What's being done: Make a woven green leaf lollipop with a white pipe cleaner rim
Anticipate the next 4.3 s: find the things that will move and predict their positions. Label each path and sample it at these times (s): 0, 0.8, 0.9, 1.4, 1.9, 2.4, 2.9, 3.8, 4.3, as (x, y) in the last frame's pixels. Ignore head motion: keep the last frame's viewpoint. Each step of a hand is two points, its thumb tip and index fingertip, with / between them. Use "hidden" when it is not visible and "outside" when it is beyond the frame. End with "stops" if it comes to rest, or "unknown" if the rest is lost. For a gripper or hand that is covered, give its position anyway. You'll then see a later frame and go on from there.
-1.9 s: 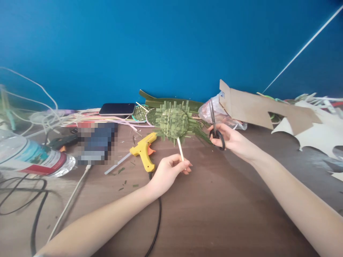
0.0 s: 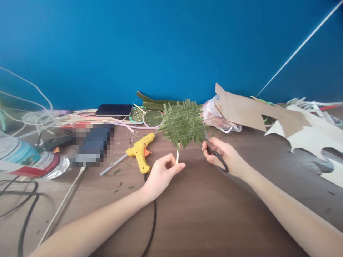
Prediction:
woven green leaf lollipop on a stick: (182, 125) (183, 126) (183, 127) (183, 127) (183, 127) (179, 127) (174, 125) (181, 131) (181, 132)
black-handled scissors: (210, 146) (208, 145) (209, 145) (208, 145) (208, 145) (206, 145) (206, 149) (201, 150) (199, 149)
left hand: (185, 164)/(174, 171) (183, 162)/(183, 171) (183, 162)/(183, 173) (184, 163)/(183, 172) (183, 162)/(184, 172) (182, 160)/(184, 167) (180, 158)/(175, 166) (187, 167)/(182, 172) (189, 171)/(188, 168)
right hand: (203, 157)/(205, 152) (200, 154)/(205, 152) (201, 155)/(205, 152) (201, 152)/(206, 154) (201, 150)/(207, 154) (200, 152)/(204, 154) (200, 156)/(202, 158) (194, 158)/(198, 160) (193, 157)/(197, 160)

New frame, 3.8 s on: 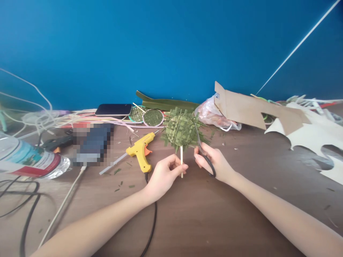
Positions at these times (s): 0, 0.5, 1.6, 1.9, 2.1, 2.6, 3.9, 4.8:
woven green leaf lollipop on a stick: (181, 130) (180, 131) (181, 135) (185, 135) stops
left hand: (187, 165)/(182, 170) (189, 169)/(188, 167) (189, 170)/(186, 175) (190, 171)/(186, 176) (191, 172)/(187, 177) (190, 171)/(186, 176) (178, 168)/(171, 176) (166, 162)/(159, 169)
right hand: (193, 157)/(198, 158) (192, 156)/(197, 158) (193, 155)/(200, 159) (195, 154)/(202, 157) (196, 154)/(203, 157) (199, 153)/(202, 156) stops

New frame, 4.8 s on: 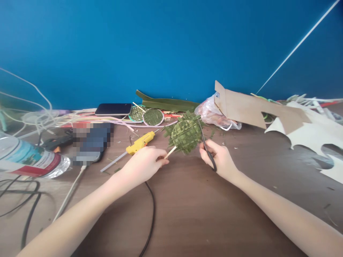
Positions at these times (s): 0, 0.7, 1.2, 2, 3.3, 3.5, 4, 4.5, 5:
left hand: (166, 161)/(159, 168) (162, 157)/(156, 165) (163, 157)/(157, 166) (161, 155)/(158, 163) (157, 152)/(157, 159) stops

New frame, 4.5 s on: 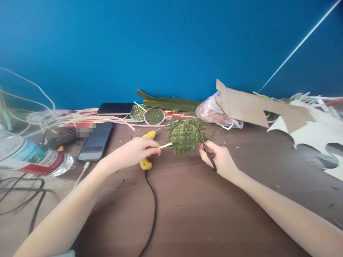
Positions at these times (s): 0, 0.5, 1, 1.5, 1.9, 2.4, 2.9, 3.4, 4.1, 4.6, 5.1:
left hand: (158, 149)/(157, 158) (157, 149)/(157, 158) (158, 149)/(156, 158) (158, 149)/(158, 158) (157, 147)/(157, 155) (156, 145)/(155, 153) (155, 140)/(153, 146) (149, 128)/(148, 128) (154, 128)/(157, 131) stops

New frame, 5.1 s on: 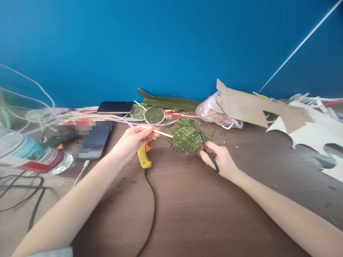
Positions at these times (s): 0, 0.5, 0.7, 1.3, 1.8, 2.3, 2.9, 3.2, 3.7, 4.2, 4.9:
woven green leaf lollipop on a stick: (186, 138) (184, 139) (184, 140) (183, 141) (181, 141) (180, 143) (180, 146) (180, 147) (180, 148) (178, 149) (177, 156)
black-handled scissors: (205, 146) (204, 146) (203, 147) (203, 149) (202, 148) (201, 151) (201, 152) (200, 152) (200, 153) (198, 152) (198, 157)
right hand: (201, 153)/(205, 156) (201, 154)/(205, 157) (200, 155)/(204, 157) (199, 157)/(204, 159) (199, 156)/(203, 158) (197, 158)/(202, 160) (197, 161)/(201, 162) (196, 161)/(202, 163) (196, 160)/(202, 162) (196, 161)/(202, 163) (196, 165)/(201, 166)

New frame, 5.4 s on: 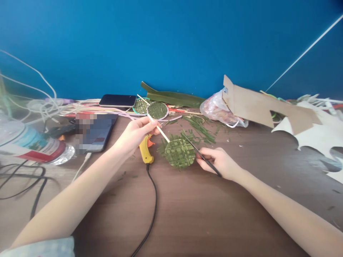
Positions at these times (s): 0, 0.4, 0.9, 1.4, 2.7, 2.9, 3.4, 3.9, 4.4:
woven green leaf lollipop on a stick: (180, 153) (181, 156) (180, 157) (179, 158) (177, 163) (176, 163) (176, 166) (175, 167) (174, 169)
black-handled scissors: (200, 154) (201, 156) (201, 157) (200, 157) (198, 160) (197, 160) (196, 162) stops
left hand: (160, 122)/(158, 129) (161, 126)/(161, 131) (162, 126)/(161, 131) (162, 126)/(161, 131) (165, 127)/(164, 134) (165, 127)/(164, 134) (167, 129)/(165, 137) (167, 130)/(165, 137) (169, 131)/(166, 140)
right hand: (198, 162)/(204, 164) (198, 164)/(204, 165) (198, 164)/(203, 166) (198, 164)/(203, 165) (198, 166)/(202, 168) (198, 166)/(203, 170) (199, 169)/(203, 171) stops

